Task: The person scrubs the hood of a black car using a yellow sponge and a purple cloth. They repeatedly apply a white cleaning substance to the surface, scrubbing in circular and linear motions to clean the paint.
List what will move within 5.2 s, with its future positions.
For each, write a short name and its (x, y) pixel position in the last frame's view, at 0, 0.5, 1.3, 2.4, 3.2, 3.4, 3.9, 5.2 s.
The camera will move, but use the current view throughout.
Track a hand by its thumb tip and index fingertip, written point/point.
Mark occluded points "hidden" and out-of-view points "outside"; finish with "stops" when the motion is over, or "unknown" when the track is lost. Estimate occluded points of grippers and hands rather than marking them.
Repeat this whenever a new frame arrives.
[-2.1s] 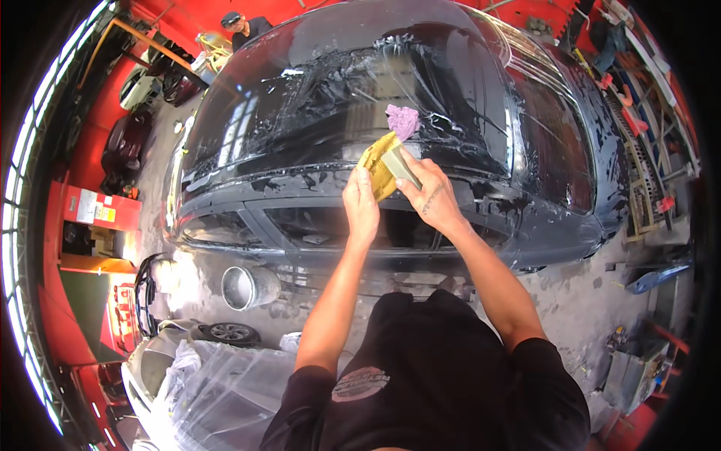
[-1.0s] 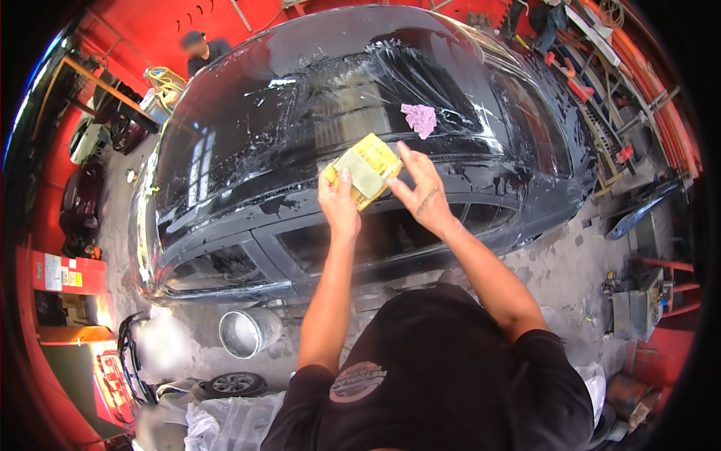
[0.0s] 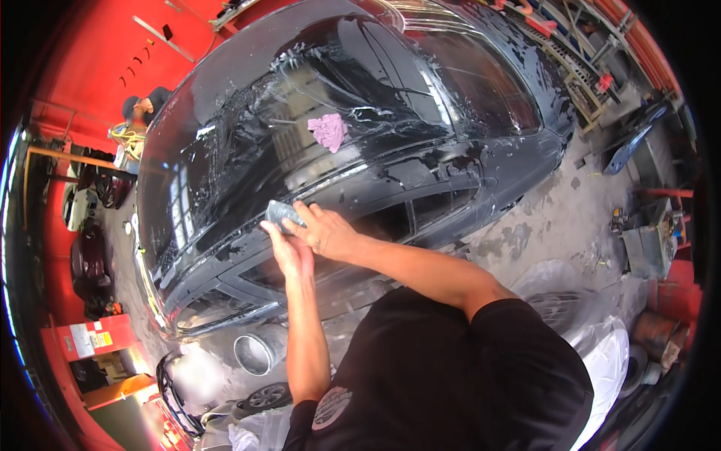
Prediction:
yellow and grey sponge block: (285, 215) (305, 234) (261, 163) (259, 172) (247, 111) (260, 148) (262, 141) (258, 133)
purple cloth: (328, 131) (328, 131) (329, 124) (338, 98) (329, 101) (340, 96) (343, 95) (332, 102)
left hand: (264, 222)/(280, 207) (305, 226)/(296, 213) (267, 172)/(257, 152) (255, 189)/(256, 163) (247, 120)/(246, 103) (259, 161)/(258, 138) (261, 153)/(260, 130) (255, 144)/(255, 120)
right hand: (304, 235)/(284, 219) (299, 224)/(292, 203) (323, 136)/(322, 117) (337, 107)/(337, 92) (329, 109)/(328, 93) (338, 105)/(337, 90) (339, 104)/(338, 89) (330, 111)/(331, 96)

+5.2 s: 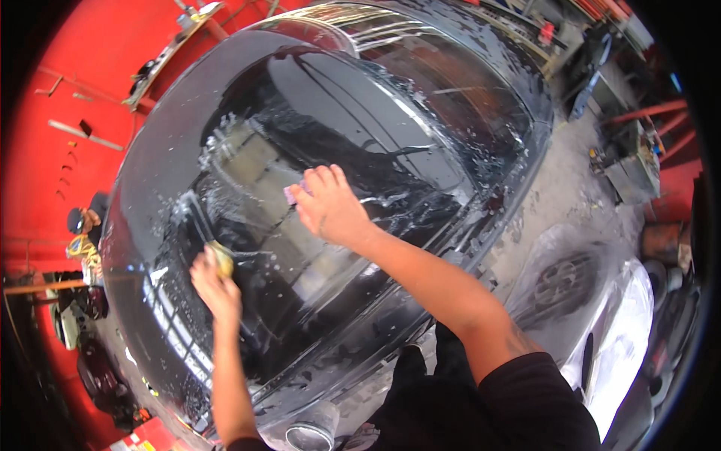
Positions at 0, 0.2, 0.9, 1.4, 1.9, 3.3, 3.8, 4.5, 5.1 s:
yellow and grey sponge block: (219, 260) (180, 200) (231, 268) (215, 233) (205, 225) (197, 227) (233, 266) (245, 255) (270, 333)
left hand: (221, 275)/(207, 246) (187, 209)/(175, 198) (236, 281)/(221, 255) (220, 243)/(205, 222) (210, 229)/(201, 222) (200, 237)/(190, 219) (234, 282)/(223, 252) (243, 270)/(241, 241) (269, 347)/(265, 321)
right hand: (301, 210)/(295, 187) (289, 214)/(282, 194) (299, 211)/(290, 189) (299, 213)/(292, 190) (299, 207)/(295, 197) (302, 206)/(292, 185) (304, 198)/(295, 178) stops

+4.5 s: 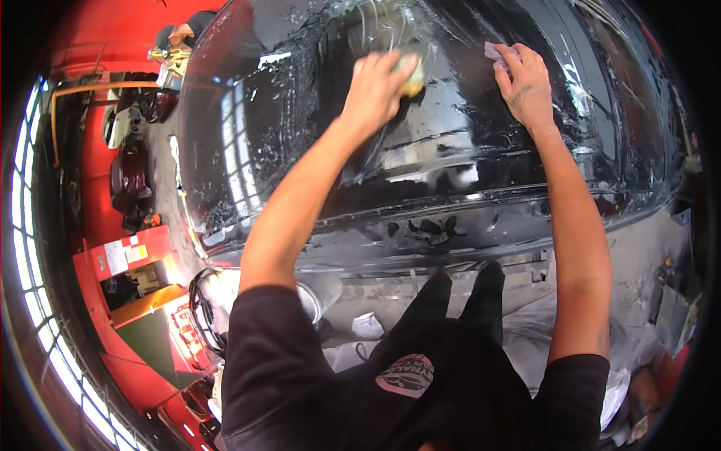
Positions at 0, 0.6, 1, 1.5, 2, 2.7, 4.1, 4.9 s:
yellow and grey sponge block: (407, 76) (382, 165) (396, 60) (372, 24) (356, 11) (358, 111) (337, 7) (370, 126)
left hand: (393, 90)/(413, 60) (367, 180)/(389, 148) (386, 75)/(394, 42) (371, 34)/(369, 13) (357, 22)/(351, 8) (352, 128)/(351, 92) (340, 12)/(329, 1) (361, 145)/(368, 105)

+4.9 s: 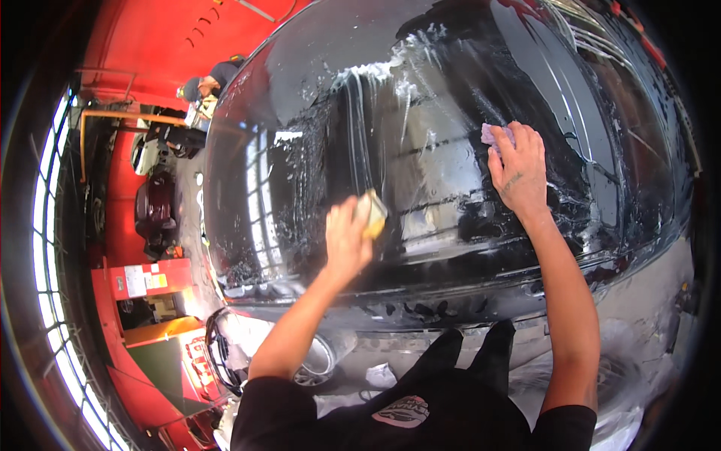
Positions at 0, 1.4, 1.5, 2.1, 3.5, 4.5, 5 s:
yellow and grey sponge block: (370, 214) (376, 92) (381, 114) (399, 152) (398, 61) (378, 73) (370, 85)
purple cloth: (495, 135) (491, 138) (494, 137) (496, 137) (474, 141) stops
left hand: (362, 231)/(367, 195) (367, 104)/(363, 81) (372, 129)/(371, 100) (387, 167)/(391, 131) (408, 75)/(403, 64) (381, 88)/(377, 69) (371, 97)/(365, 75)
right hand: (495, 154)/(498, 131) (483, 158)/(486, 132) (488, 156)/(492, 131) (489, 156)/(493, 131) (478, 159)/(479, 134) stops

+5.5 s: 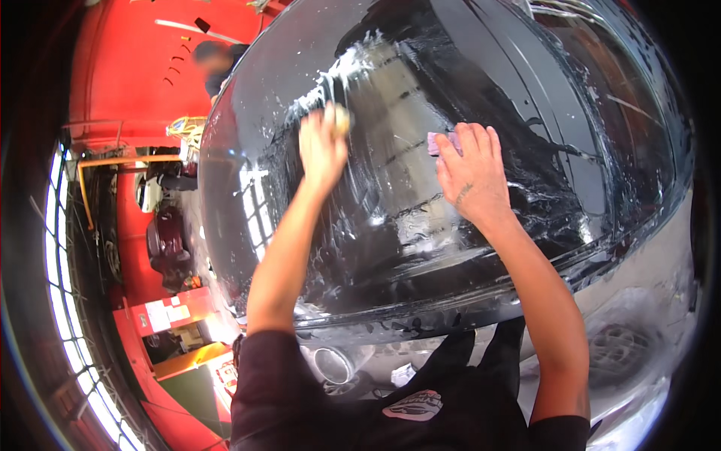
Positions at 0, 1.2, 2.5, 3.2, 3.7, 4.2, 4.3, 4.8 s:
yellow and grey sponge block: (337, 120) (359, 75) (337, 186) (332, 167) (348, 183) (352, 236) (350, 209) (353, 262)
purple cloth: (442, 143) (436, 147) (457, 137) (451, 140) (452, 139) (453, 137) (452, 139) (444, 143)
left hand: (338, 133)/(331, 106) (368, 94)/(359, 71) (334, 201)/(325, 171) (328, 181)/(325, 149) (340, 188)/(342, 154) (347, 235)/(351, 203) (341, 207)/(344, 174) (351, 272)/(349, 245)
right hand: (446, 163)/(444, 135) (440, 161)/(438, 135) (459, 155)/(457, 129) (459, 157)/(456, 131) (457, 155)/(455, 130) (456, 154)/(454, 128) (454, 153)/(453, 127) (445, 155)/(445, 130)

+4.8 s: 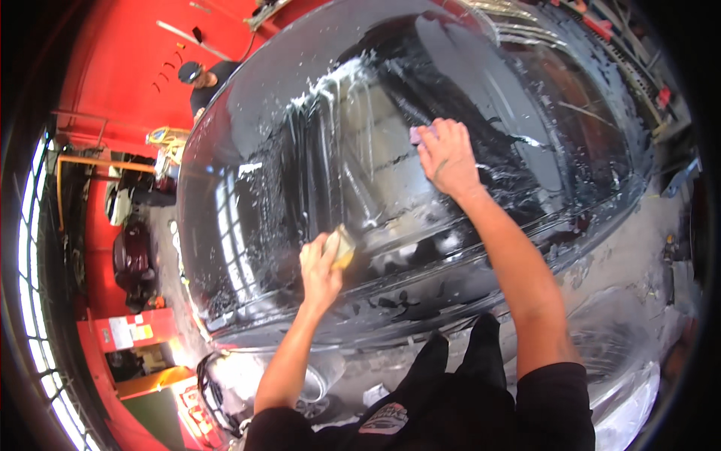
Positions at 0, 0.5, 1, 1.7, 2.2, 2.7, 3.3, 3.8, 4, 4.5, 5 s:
yellow and grey sponge block: (339, 247) (333, 262) (423, 263) (465, 271) (484, 246) (494, 244) (504, 193) (512, 120) (512, 121) (477, 85) (458, 94)
purple cloth: (424, 135) (404, 192) (404, 192) (404, 192) (404, 192) (404, 192) (404, 192) (399, 139) (384, 109) (382, 108) (450, 45)
left hand: (336, 259)/(336, 229) (343, 261)/(311, 246) (402, 269)/(393, 253) (451, 275)/(431, 234) (474, 250)/(444, 210) (486, 240)/(460, 214) (491, 205)/(452, 181) (415, 145)/(400, 124) (407, 115)/(388, 99) (396, 112)/(387, 99) (456, 41)/(446, 43)
right hand: (423, 149)/(424, 127) (372, 230)/(358, 195) (445, 273)/(432, 238) (482, 279)/(471, 253) (482, 274)/(487, 233) (522, 244)/(511, 230) (512, 209)/(512, 180) (519, 135)/(515, 112) (515, 137)/(513, 111) (482, 98)/(475, 76) (456, 109)/(445, 90)

